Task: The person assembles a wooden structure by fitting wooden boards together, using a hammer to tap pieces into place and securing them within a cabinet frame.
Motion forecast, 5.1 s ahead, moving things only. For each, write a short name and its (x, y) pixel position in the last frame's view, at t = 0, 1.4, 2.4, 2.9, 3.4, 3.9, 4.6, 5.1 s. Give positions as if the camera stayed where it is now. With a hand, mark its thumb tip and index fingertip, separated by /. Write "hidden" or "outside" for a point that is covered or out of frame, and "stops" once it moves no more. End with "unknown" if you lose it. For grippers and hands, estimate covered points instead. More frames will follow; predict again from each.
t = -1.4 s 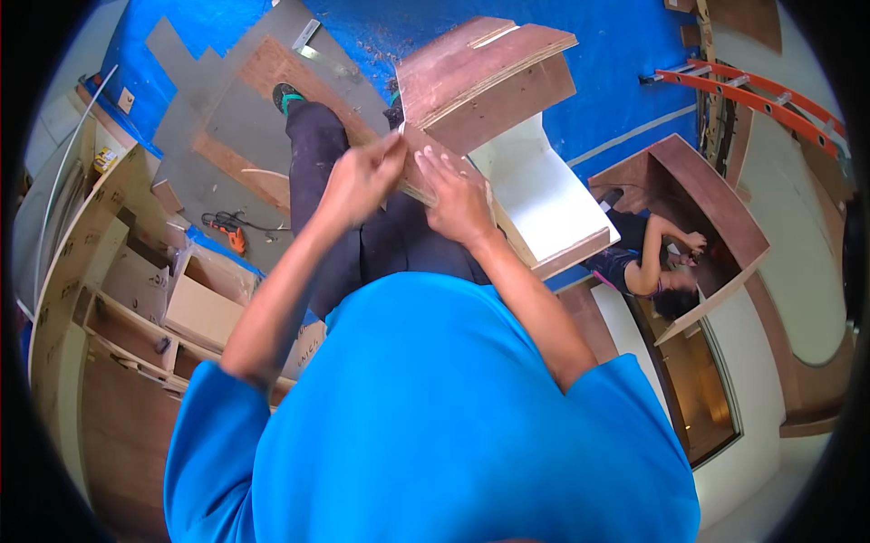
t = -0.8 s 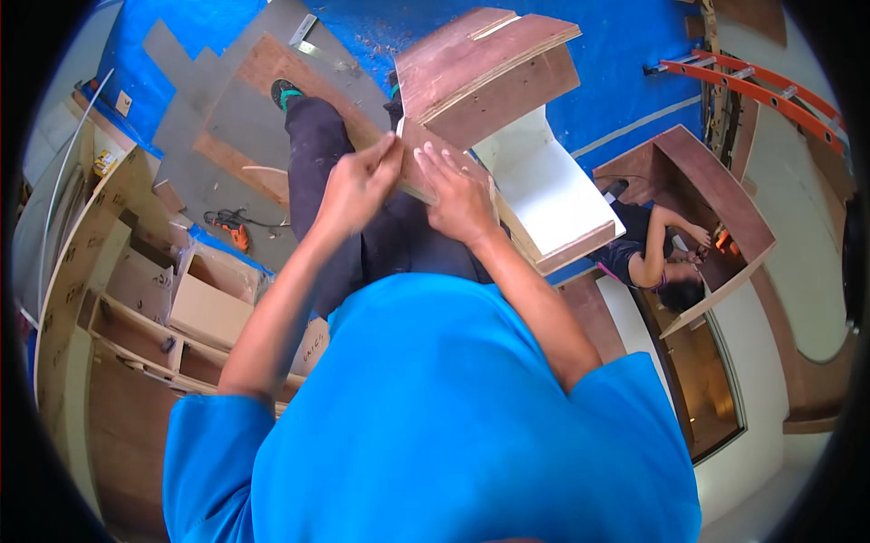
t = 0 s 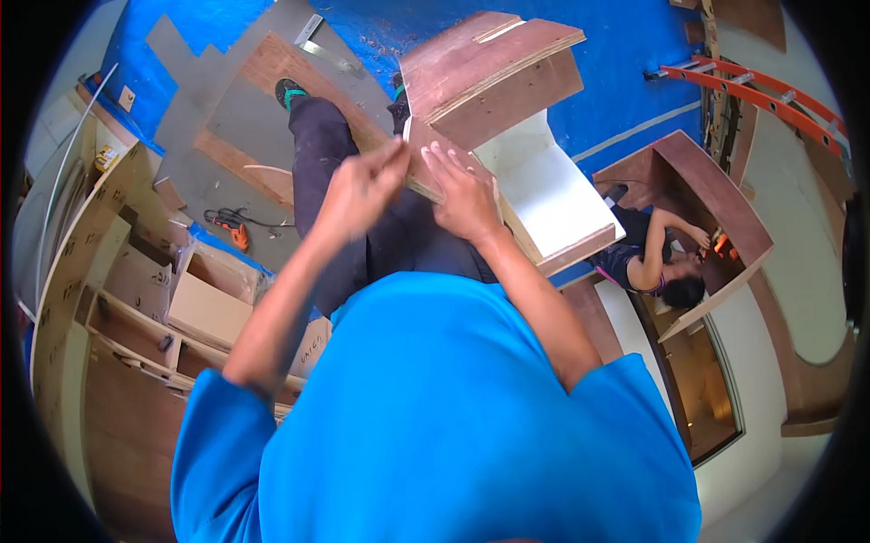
small rectangular plywood panel: (440, 163) (435, 163) (434, 159) (465, 148) (461, 155) (430, 160) (438, 162) (437, 163)
small wooden hand plane: (393, 171) (388, 170) (381, 165) (362, 182) (364, 182) (385, 181) (383, 170) (394, 162)
left hand: (401, 164)/(395, 143) (396, 149)/(393, 129) (385, 127)/(391, 114) (352, 168)/(358, 151) (357, 167)/(364, 144) (393, 161)/(391, 139) (403, 163)/(400, 150) (402, 147)/(399, 136)
right hand: (439, 196)/(424, 148) (442, 188)/(424, 144) (444, 195)/(429, 149) (477, 158)/(458, 123) (466, 165)/(445, 123) (439, 186)/(424, 141) (440, 202)/(423, 152) (441, 199)/(424, 149)

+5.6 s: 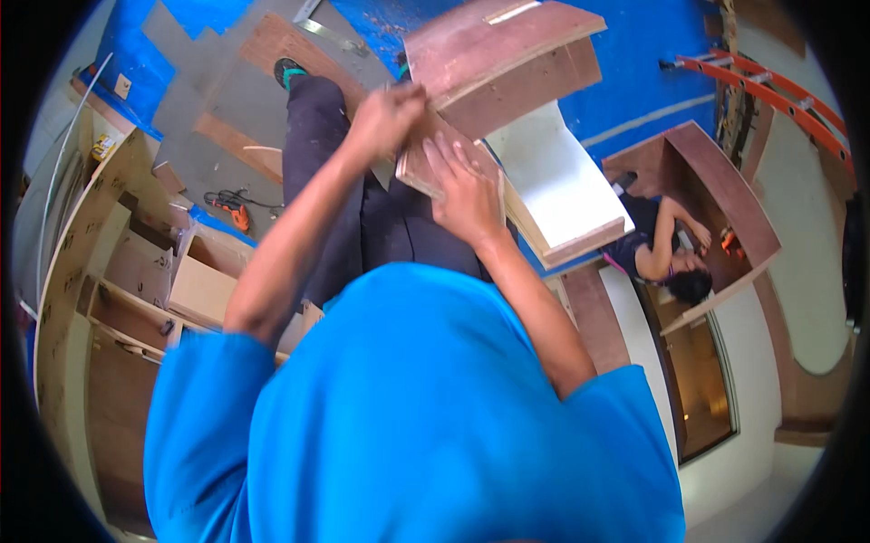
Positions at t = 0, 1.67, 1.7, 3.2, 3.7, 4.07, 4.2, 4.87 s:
small rectangular plywood panel: (438, 157) (447, 152) (448, 152) (438, 159) (437, 162) (447, 154) (440, 151) (546, 163)
small wooden hand plane: (394, 141) (394, 171) (398, 159) (388, 148) (388, 141) (397, 148) (389, 129) (274, 142)
left hand: (418, 103)/(414, 88) (402, 149)/(402, 130) (401, 153)/(402, 134) (412, 91)/(405, 77) (423, 90)/(419, 85) (409, 132)/(408, 114) (416, 80)/(414, 92) (274, 142)/(284, 139)
right hand: (442, 199)/(429, 147) (439, 192)/(429, 141) (439, 193)/(429, 141) (446, 195)/(429, 149) (440, 197)/(426, 151) (441, 188)/(429, 138) (446, 186)/(434, 137) (601, 133)/(571, 96)

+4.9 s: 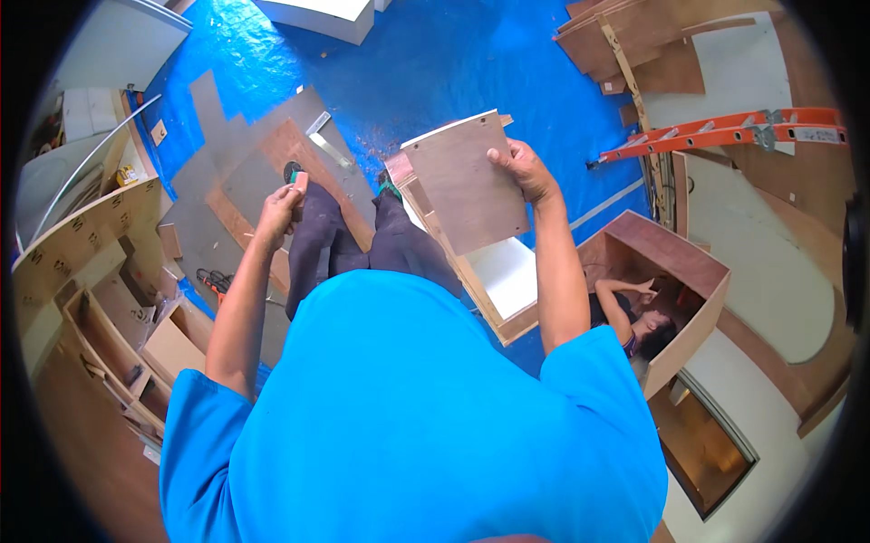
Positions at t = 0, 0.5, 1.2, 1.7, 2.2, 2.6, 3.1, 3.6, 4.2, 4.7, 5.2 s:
small rectangular plywood panel: (466, 183) (455, 191) (440, 196) (434, 197) (424, 205) (417, 209) (421, 215) (425, 217) (426, 209) (435, 199) (411, 206)
small wooden hand plane: (298, 190) (332, 194) (330, 192) (329, 198) (335, 178) (335, 184) (341, 180) (352, 180) (365, 165) (336, 189) (358, 219)
left hand: (299, 188)/(304, 191) (328, 190)/(334, 185) (326, 184)/(333, 194) (322, 191)/(329, 202) (311, 176)/(340, 169) (314, 177)/(343, 169) (322, 174)/(349, 168) (333, 174)/(362, 168) (350, 159)/(372, 153) (324, 177)/(338, 181) (355, 197)/(362, 203)
right hand: (489, 153)/(476, 147) (475, 145)/(456, 137) (466, 158)/(445, 143) (449, 155)/(433, 148) (428, 167)/(417, 164) (412, 180)/(404, 163) (411, 189)/(405, 174) (412, 187)/(398, 180) (420, 198)/(411, 194) (446, 177)/(435, 178) (421, 224)/(412, 193)

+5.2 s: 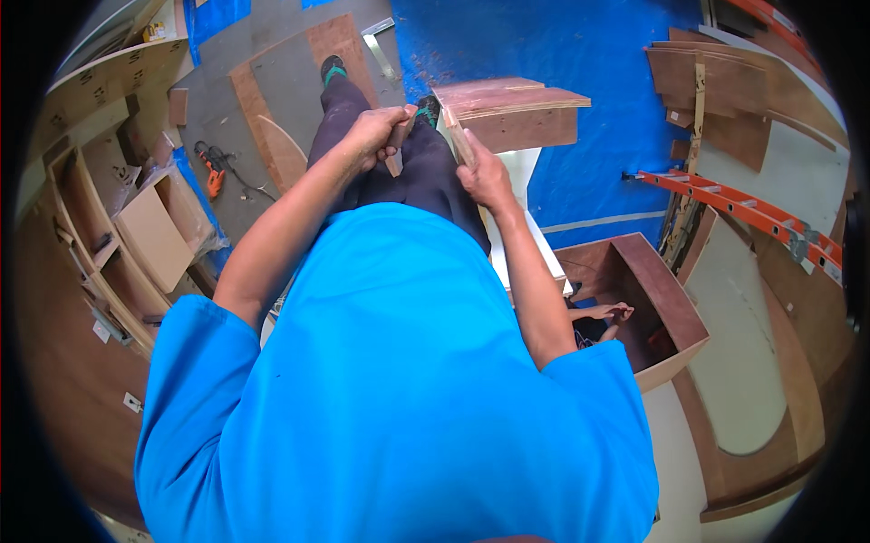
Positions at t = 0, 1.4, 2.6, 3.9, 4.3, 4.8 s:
small wooden hand plane: (398, 136) (426, 141) (422, 142) (423, 144) (420, 144) (428, 132)
left hand: (405, 111)/(408, 121) (442, 124)/(432, 137) (439, 140)/(429, 131) (437, 134)/(433, 130) (437, 133)/(435, 124) (443, 121)/(440, 115)
right hand: (463, 166)/(466, 131) (449, 178)/(457, 138) stops

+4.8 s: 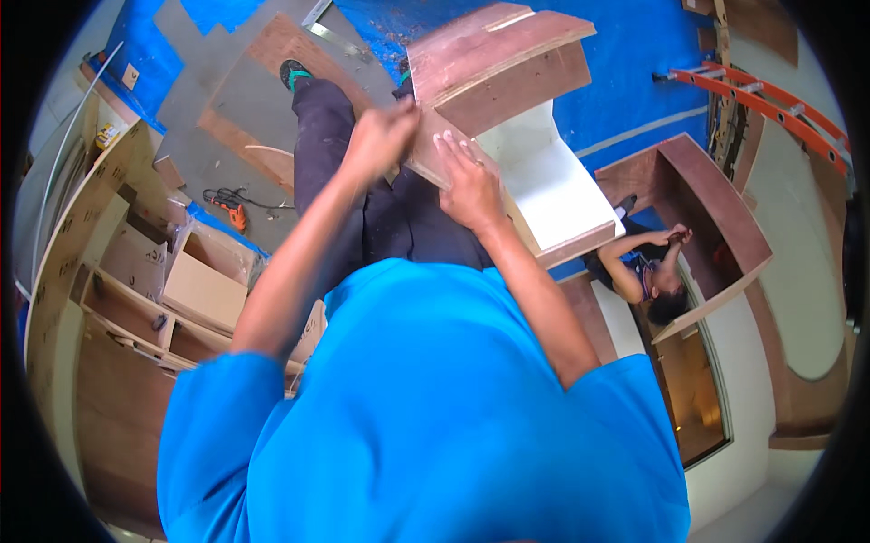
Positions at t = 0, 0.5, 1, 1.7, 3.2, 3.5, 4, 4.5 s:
small rectangular plywood panel: (440, 151) (437, 151) (436, 149) (439, 151) (528, 156) (512, 160) (525, 148) (441, 227)
small wooden hand plane: (402, 138) (394, 140) (397, 141) (402, 146) (287, 54) (224, 117) (303, 181) (357, 240)
left hand: (413, 121)/(410, 109) (417, 93)/(412, 91) (410, 108)/(405, 102) (415, 123)/(409, 106) (236, 71)/(331, 28) (174, 156)/(268, 71) (241, 222)/(332, 140) (363, 276)/(326, 191)
right hand: (447, 184)/(439, 138) (452, 179)/(441, 133) (447, 181)/(439, 136) (447, 186)/(439, 140) (588, 161)/(562, 74) (575, 163)/(538, 84) (556, 76)/(529, 69) (432, 163)/(455, 154)

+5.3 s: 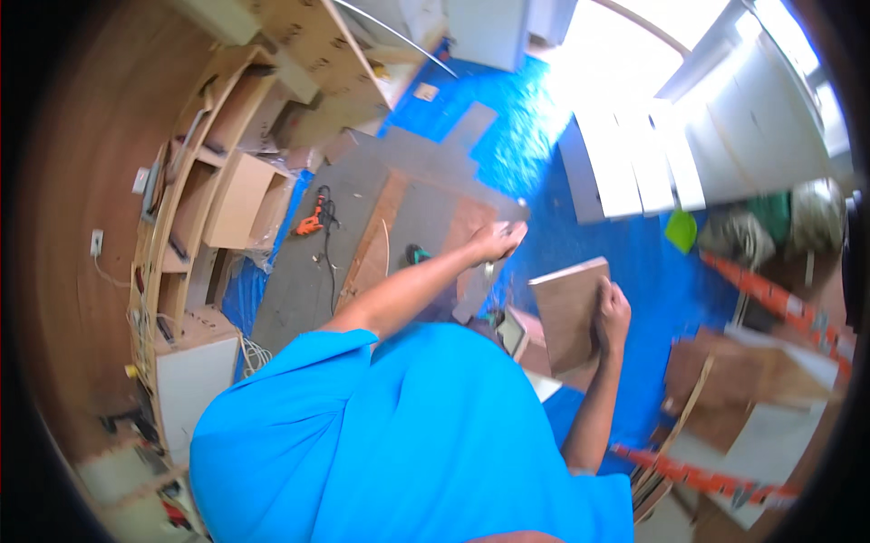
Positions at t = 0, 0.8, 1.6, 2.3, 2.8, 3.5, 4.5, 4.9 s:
small rectangular plywood panel: (570, 315) (423, 183) (335, 85) (316, 51) (279, 25) (267, 36) (259, 25) (253, 21)
small wooden hand plane: (506, 239) (291, 243) (263, 199) (172, 103) (182, 113) (181, 88) stops
left hand: (527, 227)/(511, 249) (322, 251)/(317, 259) (290, 212)/(291, 229) (187, 115)/(178, 125) (191, 128)/(184, 132) (258, 46)/(263, 52) (235, 47)/(231, 43) (228, 45)/(225, 37)
right hand: (603, 281)/(598, 292) (432, 153)/(432, 155) (351, 79)/(345, 82) (325, 39)/(334, 36) (289, 16)/(292, 13) (281, 20)/(283, 23) (258, 17)/(257, 23) (256, 16)/(251, 23)

